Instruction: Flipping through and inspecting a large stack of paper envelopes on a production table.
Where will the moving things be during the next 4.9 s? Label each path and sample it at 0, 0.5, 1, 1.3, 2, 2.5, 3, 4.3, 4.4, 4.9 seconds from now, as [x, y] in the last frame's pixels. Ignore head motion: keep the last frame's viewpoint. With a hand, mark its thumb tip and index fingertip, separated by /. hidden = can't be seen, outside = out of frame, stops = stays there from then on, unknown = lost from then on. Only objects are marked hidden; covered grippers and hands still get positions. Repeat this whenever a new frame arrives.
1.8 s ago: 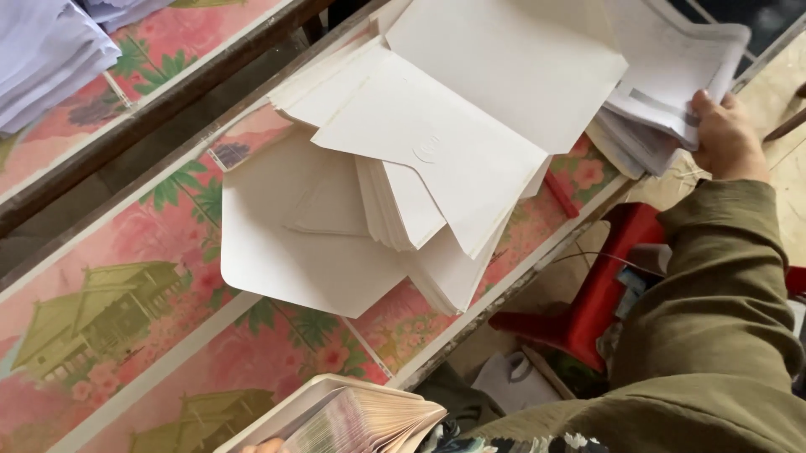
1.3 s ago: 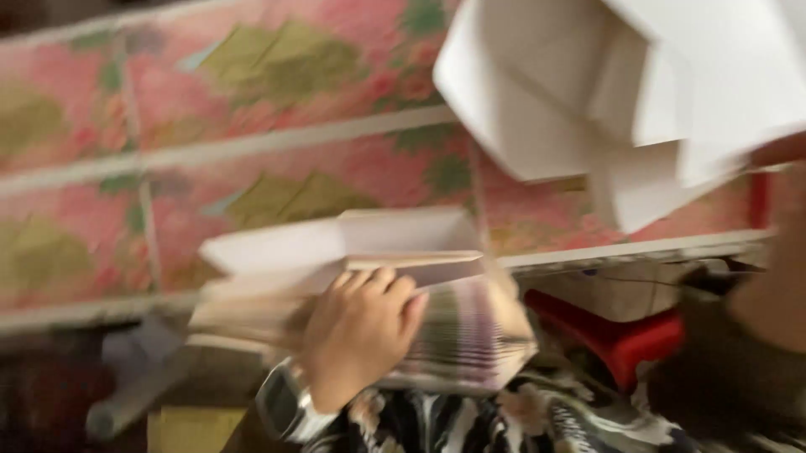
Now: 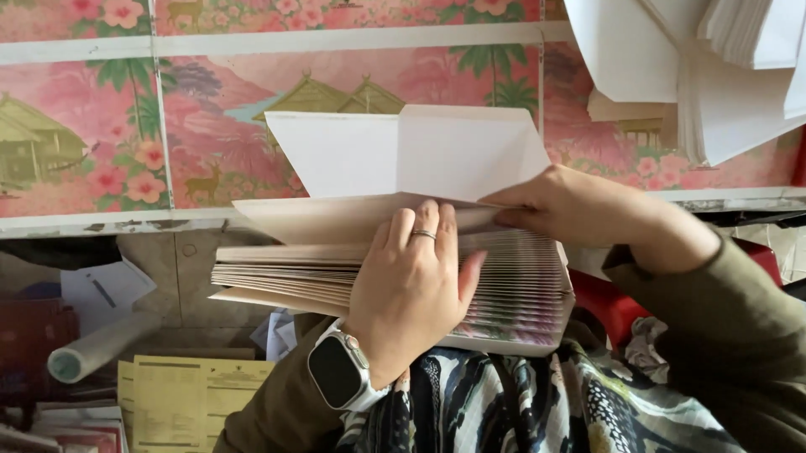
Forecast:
stack of printed envelopes: [409, 252] [406, 247] [425, 241] [414, 238] [400, 242] [397, 245] [398, 258] [401, 249] stops
left hand: [480, 253]/[446, 207] [480, 258]/[446, 203] [480, 261]/[457, 230] [485, 257]/[463, 211] [473, 264]/[457, 263] [463, 234]/[432, 180] [476, 248]/[444, 212] [475, 252]/[442, 236] [471, 248]/[438, 216] [477, 255]/[444, 236]
right hand: [495, 220]/[467, 211] [491, 227]/[471, 215] [492, 212]/[494, 221] [487, 226]/[493, 222] [462, 164]/[463, 141] [481, 195]/[469, 171] [484, 204]/[469, 199] [474, 196]/[466, 175] [475, 202]/[464, 175] [488, 196]/[493, 189]

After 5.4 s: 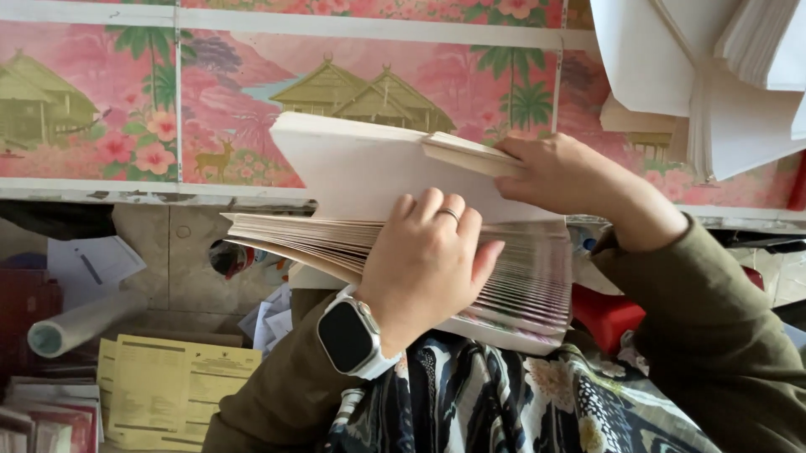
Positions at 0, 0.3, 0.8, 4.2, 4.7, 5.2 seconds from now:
stack of printed envelopes: [413, 235] [412, 237] [412, 236] [409, 237] [434, 233] [419, 247]
left hand: [499, 243]/[463, 231] [499, 238]/[463, 216] [493, 238]/[464, 211] [516, 251]/[477, 216] [503, 256]/[472, 242] [509, 259]/[470, 233]
right hand: [499, 184]/[494, 166] [495, 185]/[480, 176] [490, 194]/[485, 162] unknown

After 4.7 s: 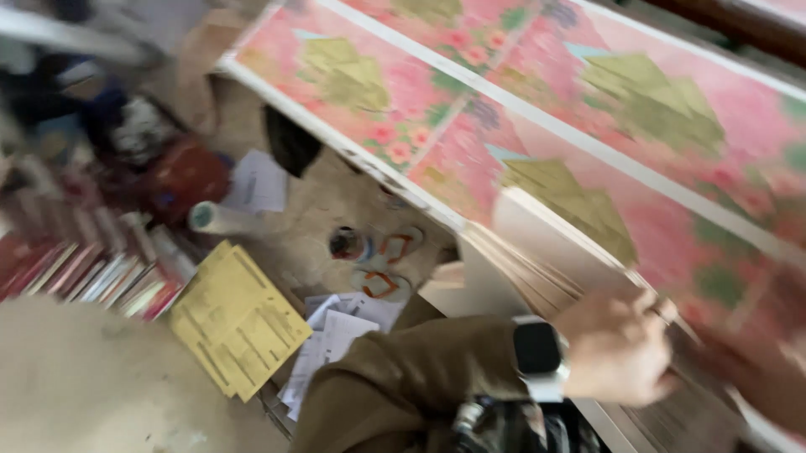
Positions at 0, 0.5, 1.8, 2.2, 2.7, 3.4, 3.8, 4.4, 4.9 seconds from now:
left hand: [676, 376]/[638, 349] [675, 383]/[643, 341] [675, 377]/[649, 328] [675, 377]/[658, 311] [664, 377]/[656, 315] [657, 386]/[636, 352] [662, 381]/[650, 330] [674, 387]/[644, 332] [678, 396]/[645, 328]
right hand: [685, 340]/[663, 324] [673, 338]/[679, 345] [680, 337]/[657, 316] [682, 345]/[652, 324] [659, 334]/[653, 312] [665, 328]/[673, 305] [663, 339]/[661, 332] [686, 346]/[662, 334] [688, 343]/[657, 320]

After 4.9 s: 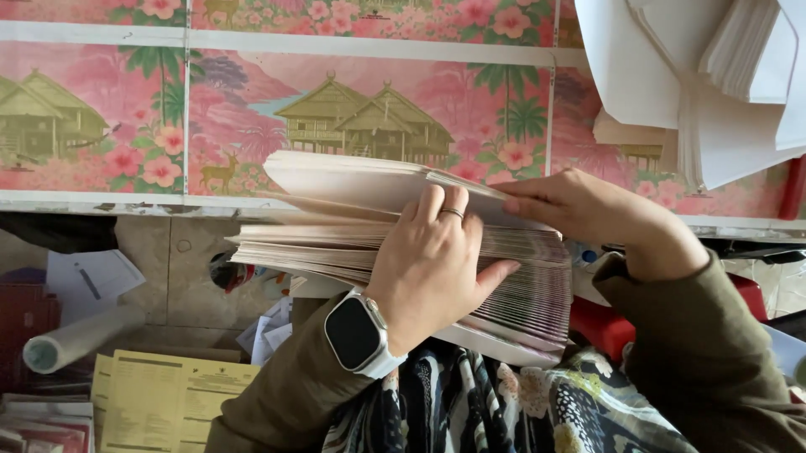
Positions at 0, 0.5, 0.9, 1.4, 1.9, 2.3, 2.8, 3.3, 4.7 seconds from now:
left hand: [516, 269]/[465, 224] [515, 265]/[464, 222] [517, 267]/[466, 224] [515, 253]/[468, 224] [515, 254]/[463, 233] [517, 256]/[462, 234] [514, 250]/[472, 226] [513, 248]/[469, 229] [508, 246]/[460, 205]

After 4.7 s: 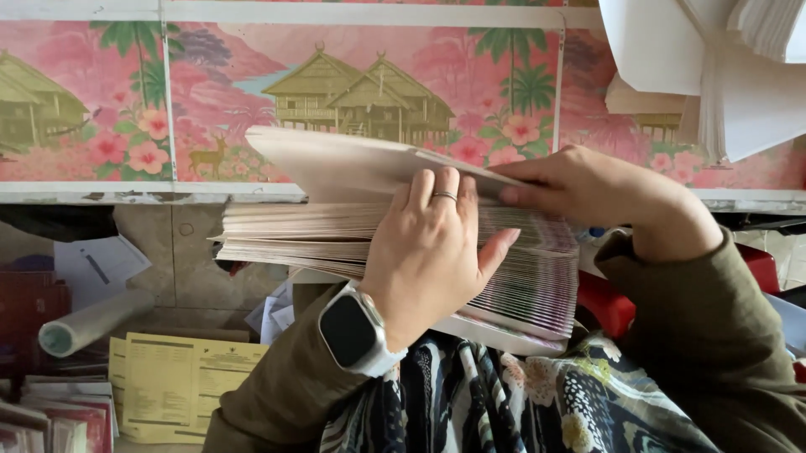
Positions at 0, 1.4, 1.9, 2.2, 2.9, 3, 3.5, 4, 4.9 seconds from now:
stack of printed envelopes: [405, 237] [410, 221] [415, 185] [419, 174] [431, 219] [436, 213] [449, 216] [443, 221] [438, 230]
left hand: [514, 231]/[463, 188] [514, 218]/[481, 182] [508, 166]/[485, 137] [508, 154]/[485, 130] [465, 167]/[483, 165] [483, 152]/[502, 144] [511, 200]/[503, 190] [504, 197]/[485, 208] [513, 192]/[497, 195]
right hand: [506, 195]/[486, 179] [517, 171]/[506, 131] [512, 150]/[509, 134] [520, 141]/[507, 126] [519, 153]/[543, 135] [525, 165]/[542, 146] [528, 201]/[533, 174] [535, 201]/[525, 189] [521, 166]/[509, 136]

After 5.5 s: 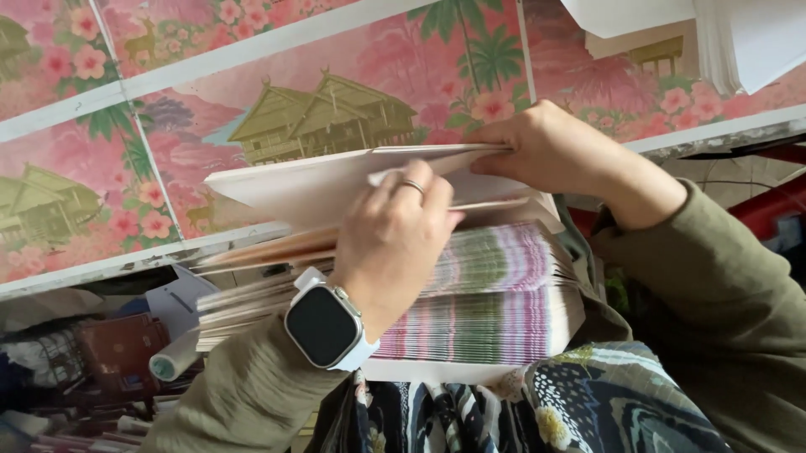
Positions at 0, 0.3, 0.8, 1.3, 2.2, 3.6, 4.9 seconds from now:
stack of printed envelopes: [397, 267] [396, 271] [394, 273] [389, 269] [387, 268] [385, 263] [403, 247]
left hand: [457, 217]/[434, 186] [459, 218]/[435, 211] [458, 214]/[434, 201] [457, 215]/[435, 206] [448, 213]/[433, 206] [433, 187]/[416, 158] [470, 218]/[452, 200]
right hand: [479, 173]/[461, 150] [479, 177]/[462, 156] [475, 168]/[459, 163] [475, 168]/[462, 146] [477, 169]/[464, 144] [480, 163]/[489, 166] [468, 162]/[469, 151]

